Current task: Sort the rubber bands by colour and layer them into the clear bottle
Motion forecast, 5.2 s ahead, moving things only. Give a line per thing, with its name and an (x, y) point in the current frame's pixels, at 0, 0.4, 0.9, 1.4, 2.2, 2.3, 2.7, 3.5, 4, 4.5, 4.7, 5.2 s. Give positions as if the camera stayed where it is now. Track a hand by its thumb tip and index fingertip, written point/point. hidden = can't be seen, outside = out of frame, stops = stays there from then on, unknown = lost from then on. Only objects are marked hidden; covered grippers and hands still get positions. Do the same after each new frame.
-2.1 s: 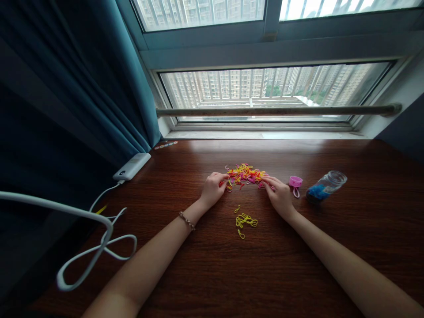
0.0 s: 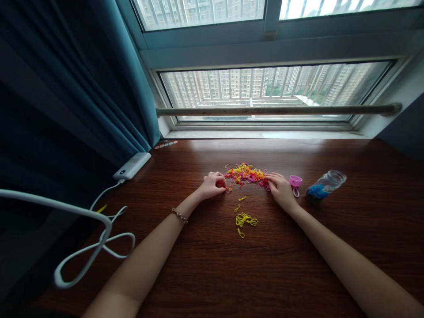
yellow rubber band: hidden hidden hidden hidden hidden hidden hidden (235, 180) (241, 190) (246, 207) stops
left hand: (226, 189)/(226, 189) (226, 185)/(225, 184) (227, 181)/(224, 181) (224, 178)/(224, 176) (239, 194)/(238, 198) (238, 191)/(237, 196) (233, 185)/(235, 185) (234, 186)/(237, 186) (238, 194)/(242, 193) (243, 210)/(249, 211) (242, 207)/(246, 206) (238, 190)/(242, 178)
right hand: (269, 180)/(263, 178) (273, 179)/(268, 178) (273, 179)/(269, 177) (269, 179)/(269, 175) (272, 176)/(272, 173) (272, 176)/(272, 173) (266, 181)/(266, 178) (264, 182)/(259, 176) (265, 182)/(260, 176) (264, 183)/(257, 180) (264, 182)/(257, 180) (264, 185)/(261, 184)

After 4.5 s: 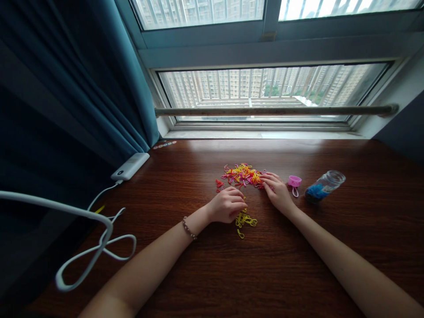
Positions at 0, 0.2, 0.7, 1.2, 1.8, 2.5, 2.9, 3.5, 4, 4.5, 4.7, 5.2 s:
left hand: (243, 211)/(249, 211) (243, 207)/(246, 206) (238, 191)/(242, 179) (235, 187)/(239, 184) (235, 187)/(233, 186) (232, 185)/(237, 180) (232, 187)/(236, 182) (239, 196)/(245, 195) (246, 208)/(248, 208) (232, 187)/(240, 180) stops
right hand: (263, 183)/(257, 180) (263, 183)/(257, 180) (264, 186)/(261, 185) (249, 208)/(245, 208) (263, 184)/(257, 180) (269, 180)/(265, 177) (251, 208)/(245, 203) (255, 188)/(252, 178) (268, 180)/(261, 176) (260, 195)/(253, 200) (260, 192)/(252, 196) (262, 184)/(256, 184)

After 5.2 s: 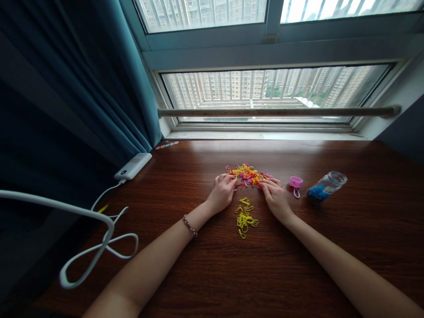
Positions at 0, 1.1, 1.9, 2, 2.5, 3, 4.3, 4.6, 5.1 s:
left hand: (234, 188)/(239, 182) (229, 179)/(231, 176) (222, 174)/(223, 173) (224, 175)/(224, 174) (249, 208)/(250, 209) (232, 182)/(233, 171) (224, 177)/(224, 178) (232, 182)/(233, 182) (249, 209)/(250, 208)
right hand: (263, 185)/(257, 185) (264, 190)/(256, 193) (265, 184)/(258, 183) (261, 186)/(255, 184) (259, 187)/(254, 183) (255, 202)/(250, 207) (278, 177)/(270, 177) (271, 179)/(265, 180) (277, 178)/(267, 179)

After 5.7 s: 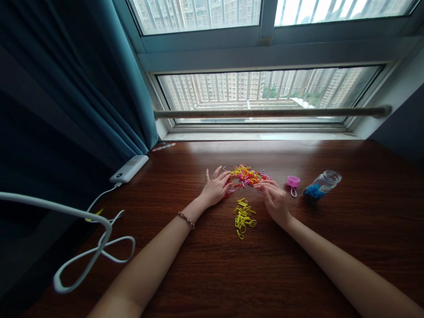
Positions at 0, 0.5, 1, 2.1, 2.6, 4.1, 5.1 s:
left hand: (232, 184)/(234, 175) (228, 181)/(231, 176) (238, 196)/(242, 195) (231, 182)/(234, 173) (228, 180)/(231, 172) (222, 180)/(227, 177) (226, 182)/(229, 181)
right hand: (263, 188)/(254, 189) (272, 179)/(263, 180) (264, 182)/(257, 183) (259, 194)/(251, 206) (262, 182)/(255, 182) (259, 186)/(255, 187) (264, 184)/(263, 185)

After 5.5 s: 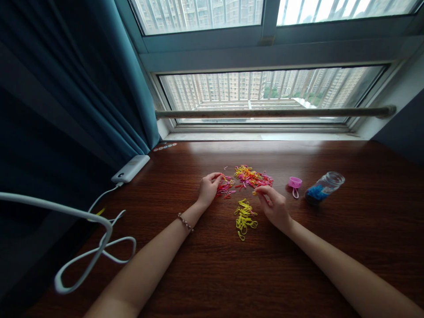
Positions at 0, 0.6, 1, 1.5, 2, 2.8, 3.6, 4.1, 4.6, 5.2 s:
left hand: (222, 177)/(223, 176) (225, 180)/(225, 178) (218, 175)/(218, 170) (222, 185)/(222, 186) (227, 181)/(227, 181) (230, 185)/(232, 183) (229, 182)/(229, 183) (229, 181)/(228, 181) (235, 190)/(240, 188) (244, 206)/(242, 204)
right hand: (260, 195)/(256, 193) (267, 189)/(260, 191) (269, 184)/(267, 195) (265, 186)/(266, 197) (260, 185)/(256, 184) (254, 182)/(252, 184) (259, 178)/(256, 177) (262, 177)/(255, 173) (261, 177)/(257, 173) (260, 176)/(258, 176)

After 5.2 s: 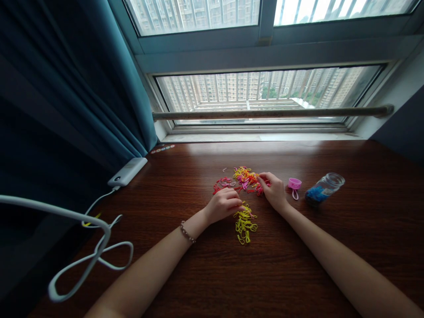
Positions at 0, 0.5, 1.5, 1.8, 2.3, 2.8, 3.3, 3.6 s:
left hand: (244, 209)/(242, 206) (240, 198)/(247, 192) (226, 183)/(228, 181) (227, 184)/(228, 179) (228, 185)/(231, 182) (229, 185)/(232, 182) (242, 199)/(248, 189) (239, 195)/(240, 187)
right hand: (259, 178)/(257, 178) (253, 184)/(251, 184) (244, 203)/(242, 201) (251, 214)/(254, 213) (253, 220)/(252, 219) (258, 220)/(249, 221) (261, 179)/(259, 178) (257, 185)/(254, 186)

